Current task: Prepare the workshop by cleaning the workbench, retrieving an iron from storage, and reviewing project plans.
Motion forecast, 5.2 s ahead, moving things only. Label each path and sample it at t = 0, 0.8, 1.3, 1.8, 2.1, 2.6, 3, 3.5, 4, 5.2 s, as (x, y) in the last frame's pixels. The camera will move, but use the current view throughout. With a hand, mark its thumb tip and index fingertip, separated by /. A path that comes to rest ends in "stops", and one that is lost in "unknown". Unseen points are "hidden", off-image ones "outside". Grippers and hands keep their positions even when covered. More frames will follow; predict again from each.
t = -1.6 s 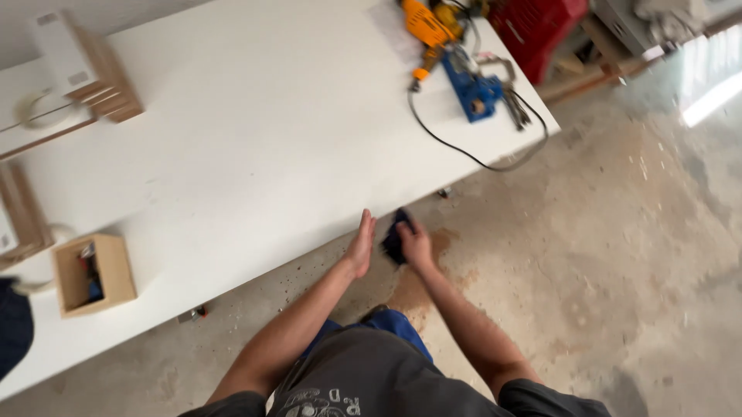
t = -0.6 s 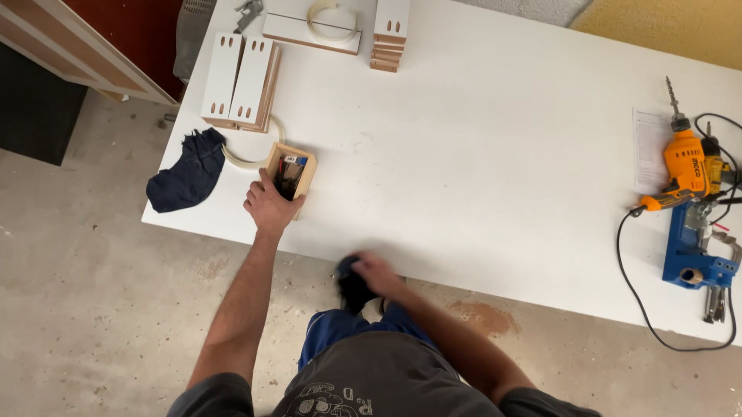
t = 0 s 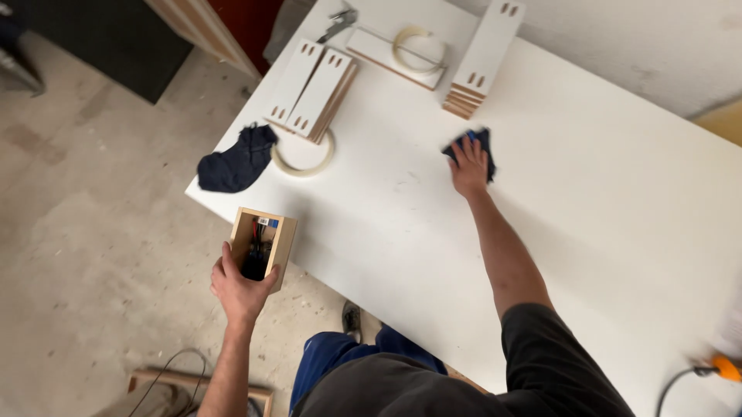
small dark blue rag: (472, 152) (351, 306) (532, 240) (281, 335) (322, 234) (329, 213) (329, 213) (329, 213) (329, 213) (240, 203)
small wooden box of bits: (262, 247) (267, 241) (288, 254) (223, 301) (232, 306) (323, 348) (371, 389) (412, 323) hidden hidden
left hand: (277, 271)/(224, 242) (274, 271)/(235, 234) (293, 284)/(258, 245) (243, 331)/(186, 302) (244, 339)/(196, 303) (317, 381)/(293, 334) outside/(347, 391) outside (317, 409)/(311, 386) (276, 222)/(276, 203)
right hand: (448, 160)/(451, 143) (352, 296)/(353, 288) (509, 235)/(521, 219) (264, 318)/(261, 311) (322, 237)/(333, 227) (306, 382)/(328, 358) (364, 411)/(379, 391) (416, 326)/(421, 324) (375, 301)/(376, 302) (418, 60)/(415, 60)

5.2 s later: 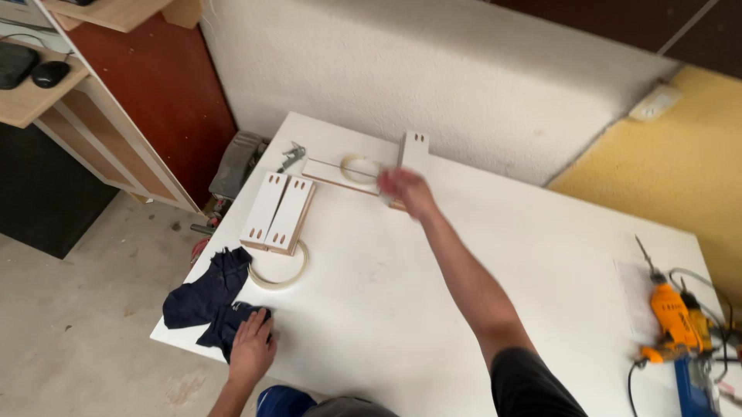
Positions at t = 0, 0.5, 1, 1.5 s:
small dark blue rag: (232, 328) (243, 312) hidden hidden
dark brown cabinet door: (591, 21) (591, 21) outside outside
left hand: (273, 338)/(272, 318) (289, 314)/(289, 305) (248, 220)/(252, 208) (317, 7)/outside
right hand: (390, 173)/(385, 174) outside outside (440, 52)/(426, 68)

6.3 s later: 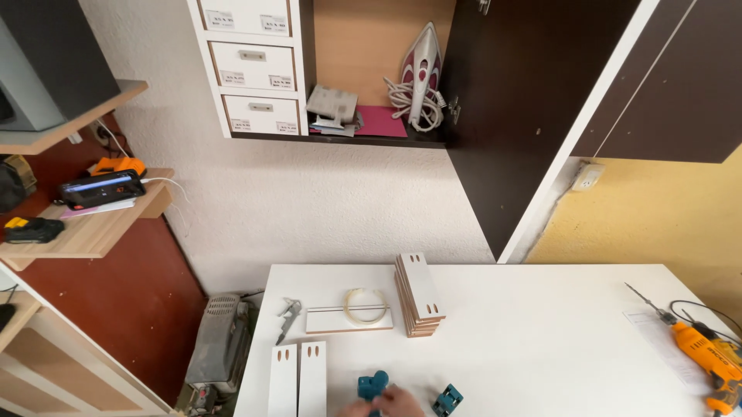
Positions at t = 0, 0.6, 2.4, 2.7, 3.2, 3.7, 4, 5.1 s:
dark brown cabinet door: (527, 104) (524, 91) (373, 104) hidden hidden hidden hidden hidden
white and purple clothes iron: (422, 76) (420, 65) hidden outside outside outside outside outside
left hand: (380, 407)/(380, 397) (417, 110)/(406, 105) unknown
right hand: (380, 388)/(381, 386) (503, 252)/(470, 240) (316, 206)/(314, 199) outside outside outside outside outside

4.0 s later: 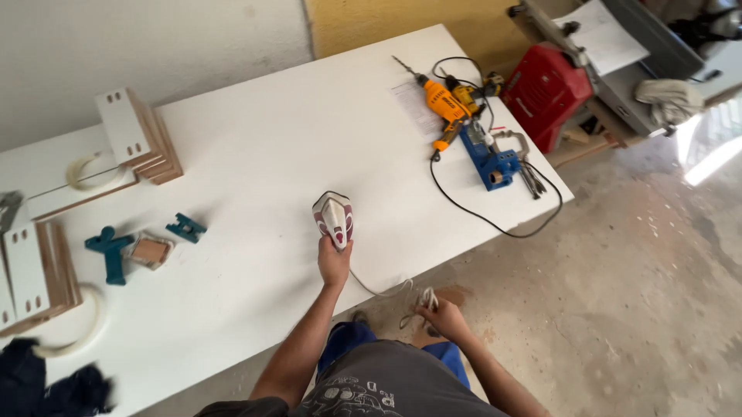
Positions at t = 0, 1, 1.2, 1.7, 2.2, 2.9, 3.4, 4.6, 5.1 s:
left hand: (351, 242)/(336, 237) (492, 350)/(496, 362) (505, 383)/(504, 397) outside outside outside outside (259, 372)/(268, 350) (361, 304)/(368, 280)
right hand: (415, 311)/(425, 313) (471, 304)/(470, 294) (472, 327)/(462, 316) outside (728, 314)/(707, 317) (698, 390)/(661, 383) (316, 304)/(292, 307) (272, 380)/(266, 373) (353, 360)/(351, 358)

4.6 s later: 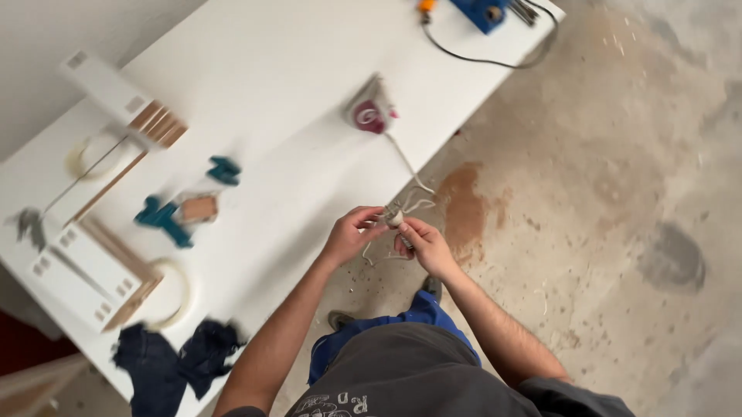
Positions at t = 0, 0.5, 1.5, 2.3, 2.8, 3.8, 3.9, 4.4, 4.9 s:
white and purple clothes iron: (371, 108) (371, 108) (371, 108) (371, 108) (371, 108) (372, 105) (376, 101) (365, 54) (363, 60)
left hand: (384, 226)/(380, 210) (420, 171)/(418, 148) (428, 155)/(424, 131) (425, 161)/(421, 137) (417, 163)/(415, 138) (392, 200)/(389, 193) (391, 196)/(389, 193) (394, 179)/(386, 185) (410, 152)/(398, 163)
right hand: (399, 226)/(389, 227) (430, 224)/(425, 225) (386, 194)/(382, 191) (381, 194)/(379, 198) (386, 194)/(386, 195) (386, 119)/(389, 105) (393, 110)/(395, 96) (385, 59)/(384, 44) (426, 53)/(422, 52)

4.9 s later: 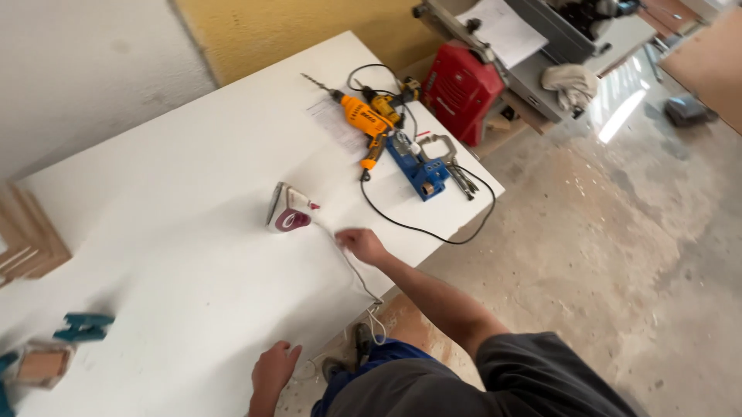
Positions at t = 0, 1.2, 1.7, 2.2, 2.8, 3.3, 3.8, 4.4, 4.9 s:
sheaf of paper plans: (502, 31) (502, 31) (502, 25) (532, 5) (532, 8) (529, 5) (541, 22) (527, 29) (525, 35)
left hand: (301, 345)/(290, 347) (558, 181)/(550, 189) (540, 122)/(535, 131) (524, 62)/(517, 63) (519, 66)/(514, 50) (528, 37)/(524, 42) (556, 4)/(548, 5) (514, 26)/(512, 38) (516, 40)/(514, 48)
right hand: (340, 239)/(339, 234) (547, 81)/(545, 78) (522, 49)/(510, 46) outside outside outside (564, 5)/outside (563, 43)/(565, 42) (562, 47)/(563, 47)

